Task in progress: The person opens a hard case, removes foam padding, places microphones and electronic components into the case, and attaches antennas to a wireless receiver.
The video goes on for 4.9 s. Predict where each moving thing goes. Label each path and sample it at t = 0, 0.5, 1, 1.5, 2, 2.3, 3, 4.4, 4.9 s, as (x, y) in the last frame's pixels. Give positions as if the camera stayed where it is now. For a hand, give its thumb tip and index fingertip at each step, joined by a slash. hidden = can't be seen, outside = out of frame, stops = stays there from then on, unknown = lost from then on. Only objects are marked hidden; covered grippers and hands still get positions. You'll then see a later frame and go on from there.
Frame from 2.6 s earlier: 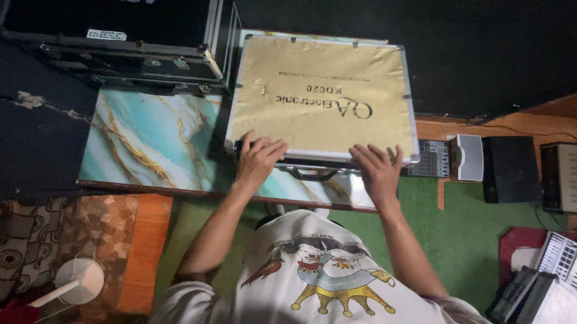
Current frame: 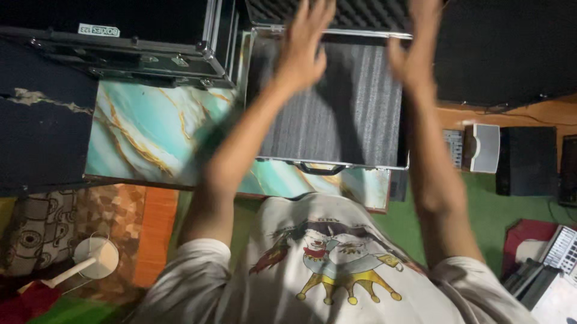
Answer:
left hand: (324, 72)/(332, 32) (321, 159)/(318, 146) (297, 160)/(287, 153) (336, 213)/(347, 184) outside/(408, 314) outside outside outside outside
right hand: (382, 62)/(407, 23) (325, 152)/(326, 142) (352, 153)/(358, 157) (339, 205)/(354, 185) outside/(404, 321) outside outside outside outside

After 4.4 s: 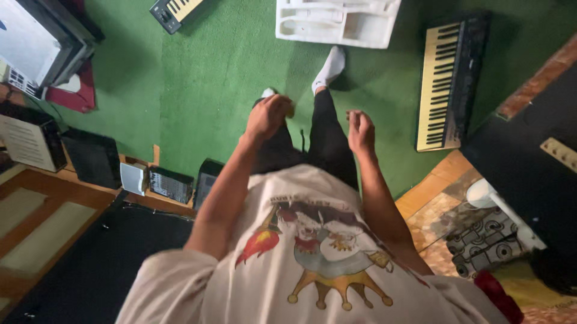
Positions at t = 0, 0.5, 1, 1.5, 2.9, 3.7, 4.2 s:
white foam insert: (335, 18) (335, 18) (335, 18) (334, 23) outside (351, 12) (357, 35)
left hand: (285, 106)/(289, 104) (317, 58)/(316, 52) (280, 27)/(275, 11) (288, 28)/(280, 19) (266, 35)/(254, 9) (248, 52)/(213, 5) (249, 43)/outside
right hand: (350, 113)/(347, 112) (339, 58)/(341, 48) (382, 27)/(395, 15) (384, 37)/(393, 23) (392, 43)/(405, 30) (419, 76)/(462, 49) (420, 93)/(451, 65)

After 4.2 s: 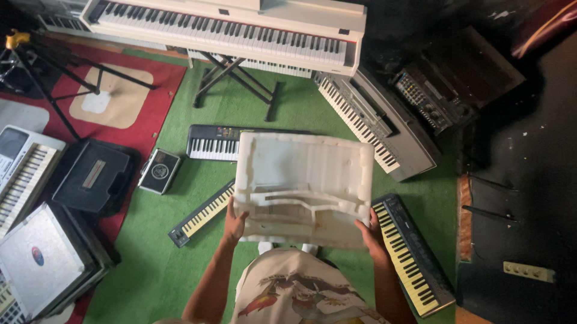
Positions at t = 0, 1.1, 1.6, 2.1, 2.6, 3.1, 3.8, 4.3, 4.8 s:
white foam insert: (304, 189) (297, 184) (234, 234) outside outside outside outside outside outside
left hand: (248, 211)/(232, 193) (243, 226)/(226, 213) (226, 303)/(201, 303) outside outside outside outside outside outside
right hand: (354, 216)/(363, 200) (350, 203)/(362, 182) (294, 202)/(293, 179) (234, 269)/(225, 246) outside outside outside outside outside

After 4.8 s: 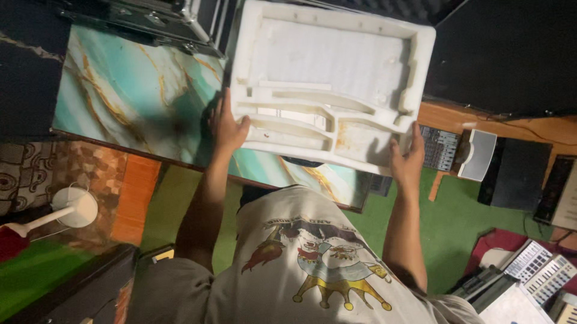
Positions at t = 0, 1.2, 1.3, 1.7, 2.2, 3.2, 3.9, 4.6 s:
left hand: (248, 120)/(226, 89) (251, 103)/(239, 77) (257, 94)/(246, 65) (274, 64)/(261, 26) (296, 56)/(296, 14) (317, 85)/(326, 66) (290, 107)/(294, 92) (291, 100)/(291, 82)
right hand: (393, 142)/(416, 122) (381, 132)/(410, 112) (387, 121)/(414, 101) (383, 85)/(417, 61) (370, 58)/(398, 27) (325, 86)/(331, 65) (313, 81)/(312, 77) (293, 74)/(294, 77)

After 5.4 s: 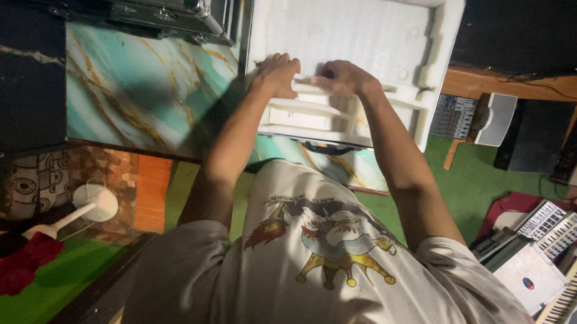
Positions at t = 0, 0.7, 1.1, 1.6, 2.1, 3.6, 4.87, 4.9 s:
white paper manual: (310, 88) (311, 35) (319, 29) (318, 18) (316, 20) (316, 20) hidden hidden
left hand: (292, 94)/(295, 72) (308, 82)/(305, 62) (315, 71)/(300, 46) (312, 57)/(297, 31) (317, 93)/(312, 71) (341, 279)/(360, 279) outside outside
right hand: (314, 83)/(324, 74) (344, 28)/outside (331, 64)/(331, 31) (330, 48)/(322, 30) (318, 89)/(318, 72) (337, 278)/(358, 278) outside outside

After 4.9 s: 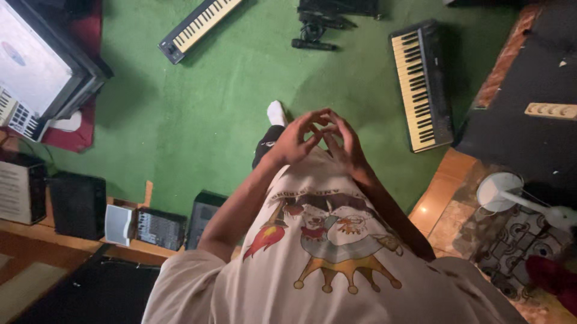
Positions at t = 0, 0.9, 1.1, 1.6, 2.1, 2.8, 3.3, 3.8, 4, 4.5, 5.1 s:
black handheld microphone: (314, 45) (314, 45) (314, 45) (314, 45) (314, 45) (306, 56) (325, 36) (346, 3) (353, 0) outside (383, 19)
left hand: (320, 136)/(326, 111) (315, 84)/(321, 72) (311, 61)/(312, 61) (311, 75)/(312, 73) (294, 65)/(293, 60) (291, 64)/(282, 56) (295, 43)/(290, 29) outside outside (355, 22)/outside outside
right hand: (326, 137)/(329, 111) (325, 83)/(323, 70) (329, 78)/(328, 72) (315, 77)/(312, 76) (320, 69)/(322, 67) (328, 65)/(333, 66) (348, 62)/(356, 56) (342, 58)/(351, 48) (329, 47)/(336, 38) outside (440, 79)/(423, 73)

